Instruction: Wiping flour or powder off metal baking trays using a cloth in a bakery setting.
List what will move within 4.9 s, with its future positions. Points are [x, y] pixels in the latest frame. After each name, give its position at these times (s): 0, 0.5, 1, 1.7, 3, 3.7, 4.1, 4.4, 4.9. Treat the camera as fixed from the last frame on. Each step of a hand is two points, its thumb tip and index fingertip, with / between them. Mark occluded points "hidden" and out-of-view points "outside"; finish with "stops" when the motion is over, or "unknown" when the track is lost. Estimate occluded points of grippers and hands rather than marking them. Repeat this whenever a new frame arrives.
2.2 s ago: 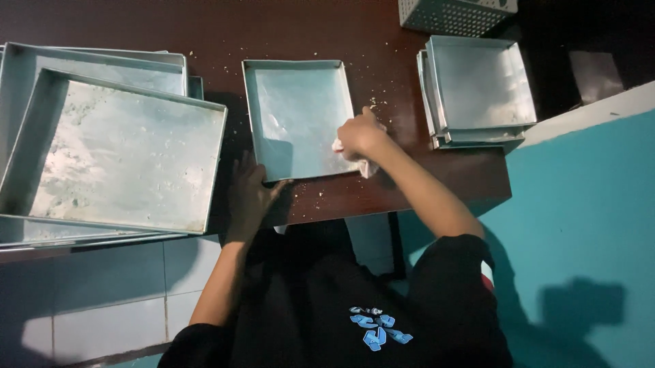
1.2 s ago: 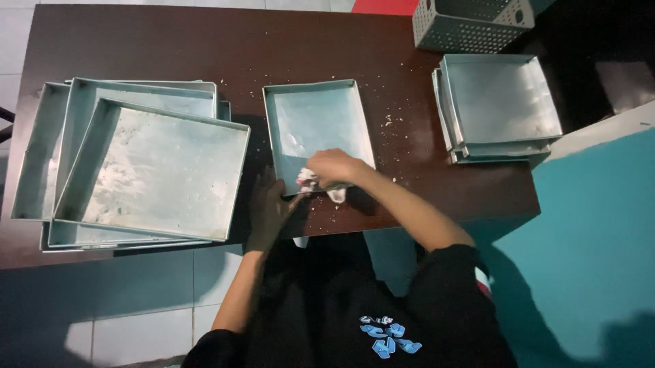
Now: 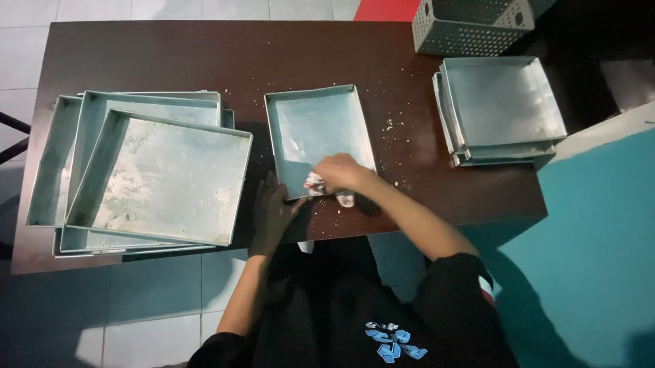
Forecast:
white and pink cloth: [321, 186] [346, 148] [335, 101] [352, 183] [347, 135] [312, 99] [274, 106] [289, 159] [345, 181]
right hand: [332, 192]/[328, 183] [359, 155]/[356, 146] [332, 99]/[334, 91] [366, 193]/[357, 181] [353, 135]/[353, 132] [315, 108]/[316, 108] [280, 120]/[281, 112] [301, 168]/[297, 155] [361, 187]/[347, 178]

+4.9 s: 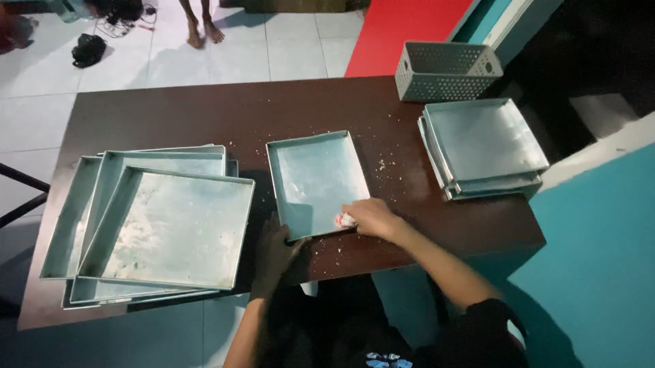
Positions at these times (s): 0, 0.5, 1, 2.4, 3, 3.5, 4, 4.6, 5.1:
white and pink cloth: [345, 220] [330, 145] [278, 154] [321, 146] [344, 211] [296, 224] [336, 174] [273, 161] [340, 212]
left hand: [308, 236]/[288, 238] [308, 238]/[288, 240] [304, 236]/[284, 239] [307, 238]/[285, 242] [307, 234]/[289, 232] [299, 237]/[287, 223] [304, 234]/[285, 238] [300, 236]/[283, 240] [302, 236]/[288, 235]
right hand: [360, 224]/[346, 217] [335, 152]/[339, 143] [286, 164]/[283, 161] [327, 143]/[324, 139] [357, 219]/[351, 213] [308, 232]/[293, 214] [337, 174]/[344, 177] [280, 174]/[271, 157] [350, 224]/[330, 210]

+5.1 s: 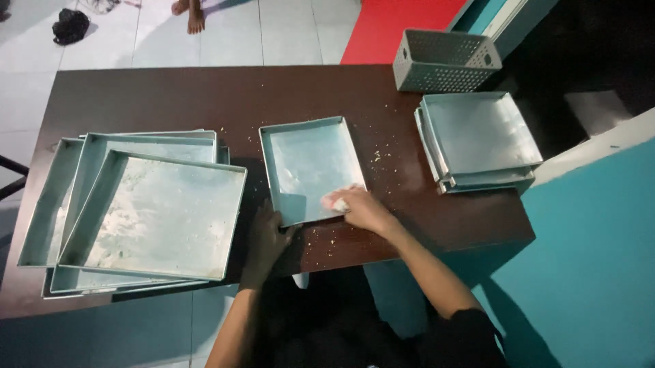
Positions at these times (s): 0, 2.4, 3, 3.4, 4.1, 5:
white and pink cloth: [336, 202] [337, 194] [333, 195] [293, 211] [348, 171] [347, 191]
left hand: [297, 226]/[282, 225] outside [289, 220]/[280, 211] [284, 222]/[278, 213] [289, 223]/[278, 222] [293, 225]/[277, 221]
right hand: [345, 215]/[325, 200] [349, 202]/[334, 189] [346, 204]/[331, 189] [306, 219]/[287, 211] [362, 180]/[349, 173] [359, 197]/[356, 198]

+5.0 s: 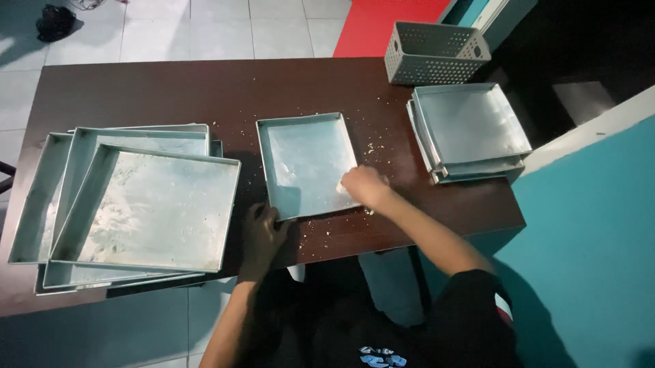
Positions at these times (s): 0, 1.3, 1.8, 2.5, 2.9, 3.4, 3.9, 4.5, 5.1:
white and pink cloth: [345, 187] [317, 205] [317, 194] [319, 203] [333, 199] [311, 201] [303, 173] [328, 206] [292, 181]
right hand: [357, 193]/[354, 194] [317, 206]/[315, 202] [326, 204]/[317, 195] [331, 211]/[321, 205] [342, 206]/[336, 198] [320, 202]/[312, 203] [313, 186]/[310, 180] [341, 208]/[327, 211] [302, 193]/[293, 186]

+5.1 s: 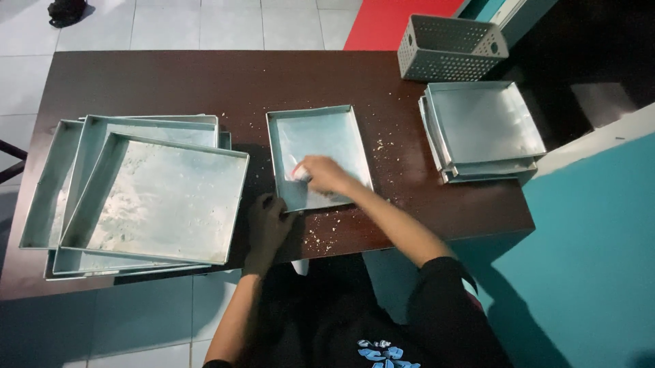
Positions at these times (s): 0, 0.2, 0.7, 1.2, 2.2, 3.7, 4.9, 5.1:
white and pink cloth: [301, 174] [304, 200] [383, 171] [347, 152] [346, 136] [280, 129] [372, 196] [361, 159]
right hand: [311, 187]/[302, 179] [314, 206]/[301, 197] [387, 183]/[373, 178] [351, 157]/[350, 154] [351, 141]/[352, 140] [283, 139]/[273, 124] [386, 199]/[376, 195] [366, 173]/[356, 162]

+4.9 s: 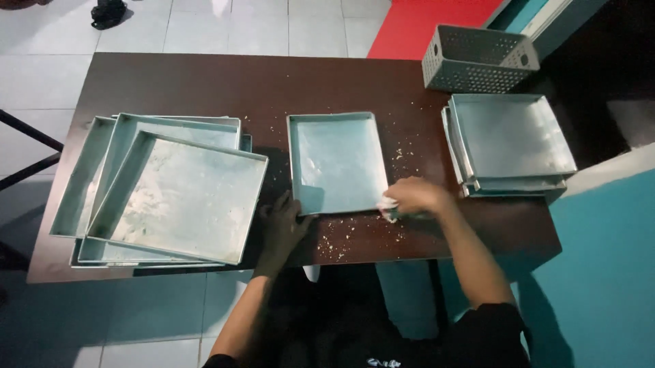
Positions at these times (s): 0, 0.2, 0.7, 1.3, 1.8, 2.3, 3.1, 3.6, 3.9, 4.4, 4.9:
white and pink cloth: [389, 206] [379, 170] [381, 155] [391, 206] [365, 149] [311, 133] [361, 171] [329, 207] [306, 204] [357, 153] [299, 132]
left hand: [316, 215]/[300, 212] [317, 217]/[301, 215] [317, 217]/[302, 214] [319, 215]/[303, 214] [317, 216]/[301, 214] [310, 217]/[300, 217] [322, 214]/[305, 211] [316, 212]/[302, 207] [308, 214]/[297, 193] [315, 214]/[304, 211] [310, 214]/[302, 212]
right hand: [403, 211]/[393, 206] [384, 184]/[375, 171] [371, 165]/[371, 166] [407, 214]/[392, 211] [360, 152]/[357, 144] [305, 145]/[296, 132] [364, 181]/[355, 169] [339, 224]/[319, 205] [316, 215]/[300, 203] [355, 155]/[363, 154] [303, 142]/[296, 130]

